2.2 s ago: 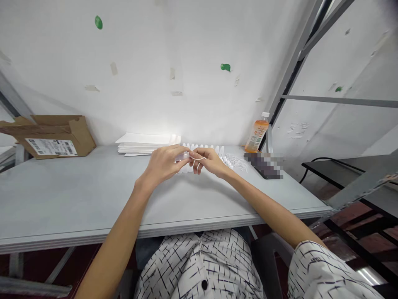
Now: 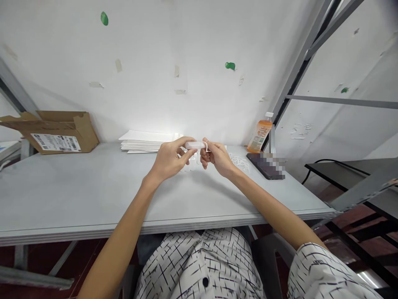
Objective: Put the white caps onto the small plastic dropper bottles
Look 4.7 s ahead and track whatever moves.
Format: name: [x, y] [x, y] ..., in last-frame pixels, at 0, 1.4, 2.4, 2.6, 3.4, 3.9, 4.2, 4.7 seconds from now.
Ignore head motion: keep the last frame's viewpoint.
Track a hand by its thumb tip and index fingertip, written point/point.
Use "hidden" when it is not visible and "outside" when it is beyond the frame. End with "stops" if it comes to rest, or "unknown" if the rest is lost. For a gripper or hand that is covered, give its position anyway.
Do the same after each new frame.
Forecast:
small white cap: [205, 145] [198, 148] [200, 146] [202, 143] [228, 166] stops
left hand: [198, 149]/[197, 144] [196, 147]/[192, 150] [197, 145]/[184, 157] [195, 143]/[181, 158] [196, 145]/[181, 158] [197, 146]/[180, 159] [197, 146]/[180, 159] [198, 154]/[194, 154]
right hand: [204, 136]/[206, 155] [199, 146]/[200, 151] [200, 144]/[199, 149] [202, 144]/[200, 145] [230, 170]/[232, 169] [233, 167]/[231, 168] [232, 167]/[230, 165] [205, 147]/[201, 148]

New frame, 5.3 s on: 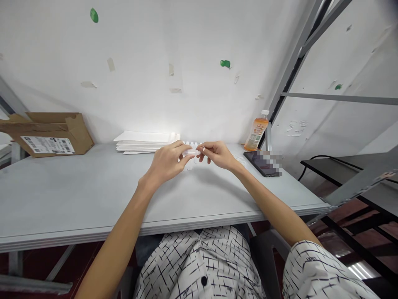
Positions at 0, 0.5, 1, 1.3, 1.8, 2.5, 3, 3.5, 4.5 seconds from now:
small translucent dropper bottle: [190, 153] [190, 152] [190, 151] [174, 144] [179, 150] [180, 151] [181, 146] [176, 133] [181, 144]
thin white plastic seal strip: [203, 149] [203, 147] [205, 140] [236, 129] [235, 148] hidden hidden hidden hidden
left hand: [193, 154]/[193, 152] [193, 152]/[186, 160] [192, 152]/[183, 160] [178, 146]/[172, 153] [185, 151]/[179, 157] [186, 153]/[182, 157] [180, 148]/[184, 143] [178, 139]/[177, 128] [161, 131]/[163, 131]
right hand: [198, 149]/[195, 154] [200, 144]/[199, 149] [205, 136]/[202, 142] [236, 127]/[232, 129] [238, 148]/[233, 149] [244, 151]/[238, 152] [205, 145]/[201, 145] [181, 130]/[182, 129] [184, 145]/[183, 145]

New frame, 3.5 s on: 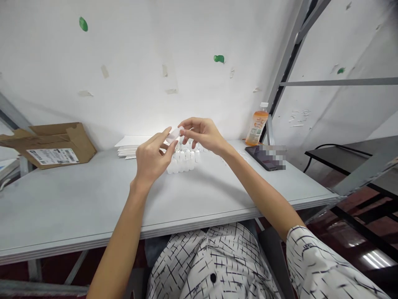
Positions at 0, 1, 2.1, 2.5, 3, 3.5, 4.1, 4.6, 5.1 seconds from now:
small translucent dropper bottle: [173, 135] [181, 145] hidden hidden hidden hidden hidden hidden hidden
small translucent dropper bottle: hidden [191, 164] [191, 164] [191, 164] [191, 165] [193, 165] [185, 156] [180, 152] [180, 151]
left hand: [176, 141]/[174, 129] [158, 134]/[161, 133] [161, 136]/[165, 137] [163, 137]/[167, 138] [164, 137]/[169, 139] [166, 138]/[170, 140] [189, 153]/[188, 157] [188, 151]/[189, 149] [184, 148]/[185, 149]
right hand: [178, 131]/[179, 130] [184, 146]/[183, 145] [201, 138]/[198, 140] [193, 154]/[190, 156] [200, 158]/[193, 161] [203, 157]/[196, 162] [198, 154]/[189, 157] [194, 147]/[185, 148] [194, 146]/[187, 146]

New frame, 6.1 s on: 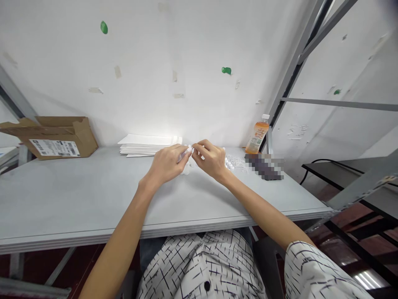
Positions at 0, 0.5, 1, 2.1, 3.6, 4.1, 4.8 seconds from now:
right hand: [197, 148]/[193, 149] [197, 149]/[193, 150] [197, 149]/[194, 150] [197, 150]/[194, 151] [197, 154]/[196, 158] stops

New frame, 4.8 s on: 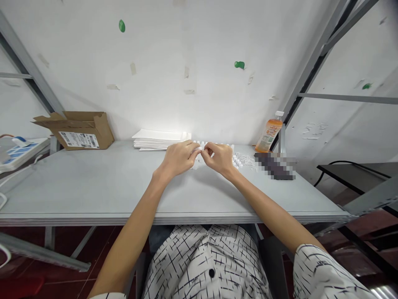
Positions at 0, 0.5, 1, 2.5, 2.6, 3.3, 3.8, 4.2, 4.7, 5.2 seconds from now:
small translucent dropper bottle: [197, 149] [194, 146] [196, 148] [198, 148] [199, 147] [197, 148] [198, 143] stops
left hand: [199, 149]/[199, 151] [198, 144]/[198, 143] [200, 148]/[200, 146] [204, 146]/[201, 152] [204, 146]/[201, 155] [204, 146]/[189, 158] [206, 144]/[202, 141] [205, 147]/[204, 140] [207, 144]/[199, 148] [206, 149]/[207, 142]
right hand: [204, 150]/[206, 156] [209, 147]/[207, 155] [203, 143]/[208, 154] [205, 140]/[208, 156] [205, 140]/[208, 155] [202, 142]/[205, 155] [207, 138]/[210, 153] stops

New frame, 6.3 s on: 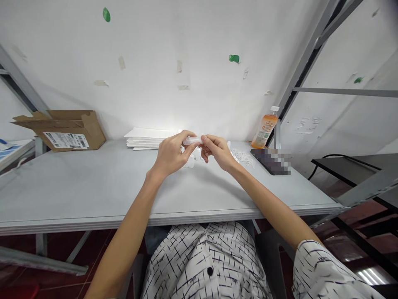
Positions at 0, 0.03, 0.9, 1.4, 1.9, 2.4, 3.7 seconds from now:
small white cap: [201, 140] [201, 140] [201, 140] [217, 143] [231, 153] [238, 169] [234, 166]
right hand: [202, 135]/[204, 150] [201, 136]/[203, 149] [199, 141]/[199, 142] [217, 144]/[219, 147] [231, 158]/[231, 158] [238, 172]/[241, 169] [231, 165]/[235, 164]

